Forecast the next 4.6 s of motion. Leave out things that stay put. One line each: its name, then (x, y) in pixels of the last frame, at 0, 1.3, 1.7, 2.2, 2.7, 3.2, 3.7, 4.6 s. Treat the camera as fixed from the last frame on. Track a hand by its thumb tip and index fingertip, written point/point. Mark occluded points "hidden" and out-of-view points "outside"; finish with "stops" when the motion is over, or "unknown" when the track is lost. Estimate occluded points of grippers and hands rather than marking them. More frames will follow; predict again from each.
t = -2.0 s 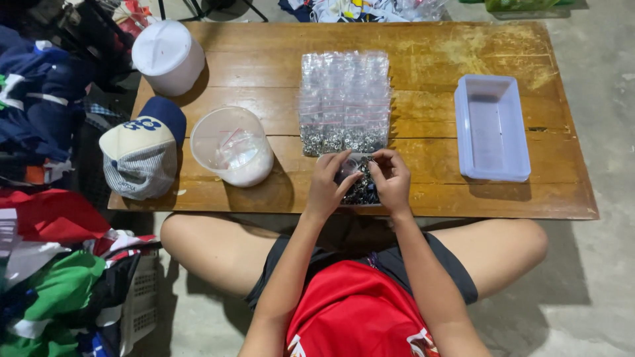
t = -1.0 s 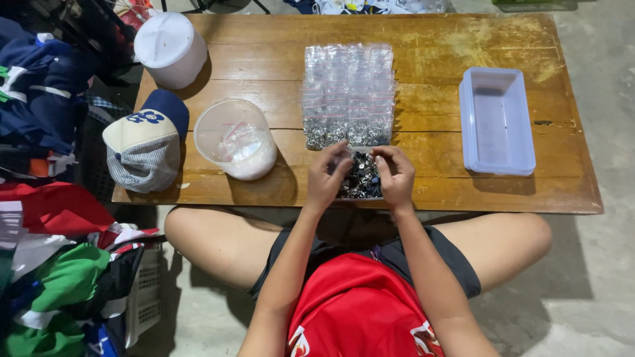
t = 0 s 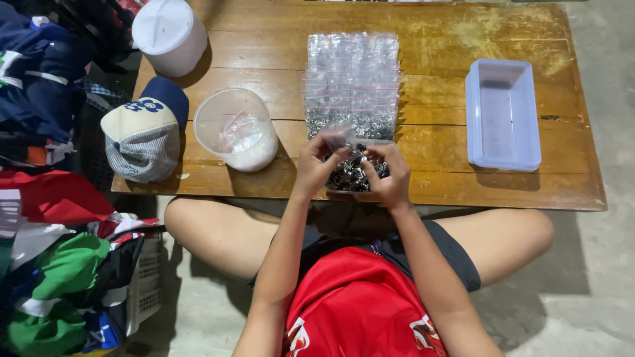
small clear zip bag with metal parts: (336, 137) (340, 141) (344, 148) (346, 149) (349, 149) (357, 149) (344, 149) (356, 150)
left hand: (350, 150)/(344, 137) (331, 143)/(340, 123) (353, 155)/(346, 125) (358, 158)/(350, 134) (360, 159)/(350, 135) (364, 164)/(353, 137) (355, 157)/(346, 136) (364, 163)/(352, 137)
right hand: (361, 159)/(366, 149) (347, 196)/(341, 188) (355, 170)/(352, 157) (360, 163)/(357, 159) (372, 155)/(371, 148) (371, 147)/(369, 138) (360, 164)/(367, 157) (365, 145)/(365, 136)

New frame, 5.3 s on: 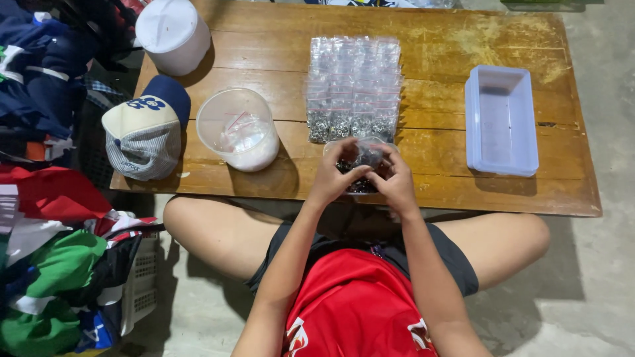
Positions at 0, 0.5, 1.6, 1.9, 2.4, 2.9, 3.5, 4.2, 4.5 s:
small clear zip bag with metal parts: (367, 154) (361, 157) (353, 154) (351, 153) (361, 159) (352, 139) (350, 120) (348, 117) hidden
left hand: (369, 169)/(357, 138) (367, 169)/(354, 162) (363, 162)/(355, 149) (356, 153)/(352, 146) (365, 160)/(364, 150) (358, 148)/(349, 141) (365, 142)/(359, 137) (362, 133)/(359, 129) (362, 118)/(360, 110)
right hand: (362, 170)/(372, 146) (361, 168)/(362, 155) (368, 171)/(367, 159) (364, 169)/(365, 155) (371, 163)/(371, 157) (379, 161)/(378, 153) (374, 163)/(371, 158) stops

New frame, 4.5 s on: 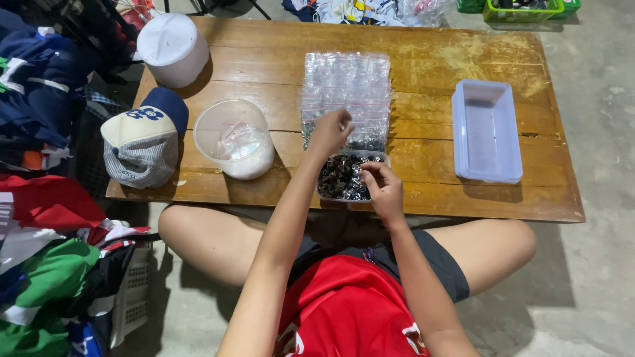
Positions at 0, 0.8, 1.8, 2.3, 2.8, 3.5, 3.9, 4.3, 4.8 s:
small empty clear zip bag: hidden hidden hidden (232, 117) (308, 138) (346, 170) (347, 171) (351, 182) (357, 183)
left hand: (354, 128)/(353, 121) (250, 153)/(236, 139) (245, 139)/(245, 138) (228, 108)/(224, 109) (305, 124)/(313, 133) (335, 153)/(334, 155) (338, 183)/(347, 153) (359, 198)/(364, 165) (368, 197)/(364, 167)
right hand: (365, 170)/(361, 166) (363, 173)/(359, 168) (363, 173)/(360, 168) (363, 173)/(359, 169) (363, 173)/(360, 166) (365, 172)/(370, 176) (357, 176)/(359, 178) (357, 180)/(362, 187) (366, 177)/(368, 186)

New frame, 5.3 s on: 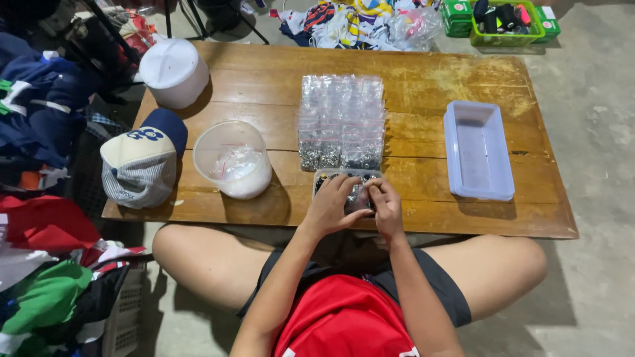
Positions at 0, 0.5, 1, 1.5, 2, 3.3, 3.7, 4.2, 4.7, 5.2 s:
small empty clear zip bag: (358, 197) (355, 191) (356, 181) (353, 192) (351, 193) (353, 201) (352, 201) (351, 200) stops
left hand: (370, 212)/(362, 180) (369, 211)/(357, 177) (354, 196)/(354, 195) (349, 192)/(350, 192) (352, 188)/(354, 185) (361, 212)/(360, 183) (368, 215)/(360, 181) (359, 211)/(359, 184) (365, 209)/(358, 183) (359, 207)/(354, 179)
right hand: (372, 184)/(364, 192) (362, 190)/(362, 195) (355, 195)/(358, 198) (356, 192)/(360, 195) (357, 193)/(352, 194) (362, 196)/(362, 198) (363, 197)/(362, 201) (355, 203)/(356, 206) (361, 200)/(368, 189) (352, 203)/(349, 200)

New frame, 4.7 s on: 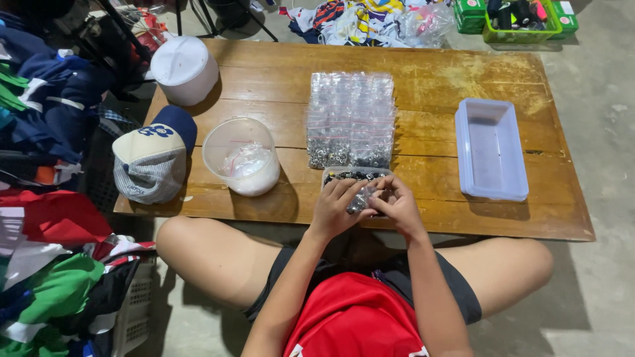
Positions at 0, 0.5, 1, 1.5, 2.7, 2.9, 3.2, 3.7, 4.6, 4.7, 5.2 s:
small empty clear zip bag: (361, 198) (361, 194) (360, 194) (361, 195) (360, 198) (361, 198) (357, 201) (357, 199) (361, 186) stops
left hand: (375, 207)/(368, 181) (368, 206)/(364, 177) (364, 208)/(367, 186) (362, 202)/(362, 200) (361, 205)/(363, 198) (359, 207)/(364, 195) (358, 209)/(365, 187) (360, 205)/(364, 190) (365, 199)/(346, 163) (353, 188)/(340, 161) (341, 183)/(339, 167)
right hand: (370, 198)/(378, 187) (361, 201)/(358, 198) (354, 204)/(357, 205) (349, 205)/(353, 211) (350, 207)/(354, 211) (352, 205)/(358, 212) (353, 204)/(359, 211) (354, 202)/(356, 206) (371, 193)/(367, 187) (373, 193)/(368, 188) (371, 191)/(370, 192)

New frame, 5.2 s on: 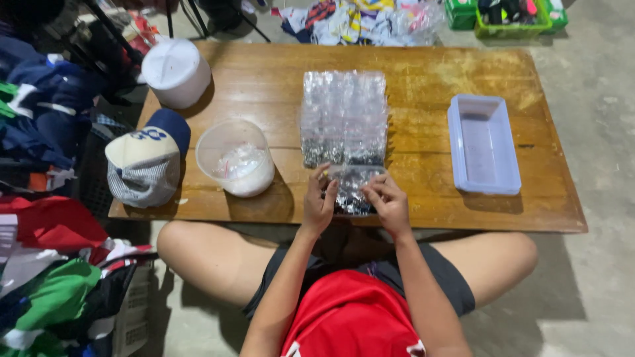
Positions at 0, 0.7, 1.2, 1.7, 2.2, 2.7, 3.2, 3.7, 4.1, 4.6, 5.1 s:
small empty clear zip bag: (353, 181) (352, 184) (351, 185) (351, 184) (354, 184) (363, 175) (360, 187) (352, 191) (318, 175) (312, 170) (314, 170)
left hand: (334, 182)/(332, 166) (314, 222)/(312, 206) (313, 224)/(315, 221) (313, 223)/(310, 222) (308, 197)/(306, 195) (345, 184)/(345, 180) (370, 202)/(366, 172) (364, 201)/(359, 173) (306, 168)/(325, 152) (293, 168)/(313, 151) (300, 166)/(320, 153)
right hand: (364, 189)/(363, 190) (372, 185)/(366, 185) (371, 186)/(364, 188) (370, 186)/(364, 186) (372, 186)/(366, 187) (387, 180)/(376, 181) (359, 194)/(356, 195) (360, 194)/(355, 191) (371, 183)/(367, 176) (342, 198)/(343, 191) (346, 191)/(345, 187)

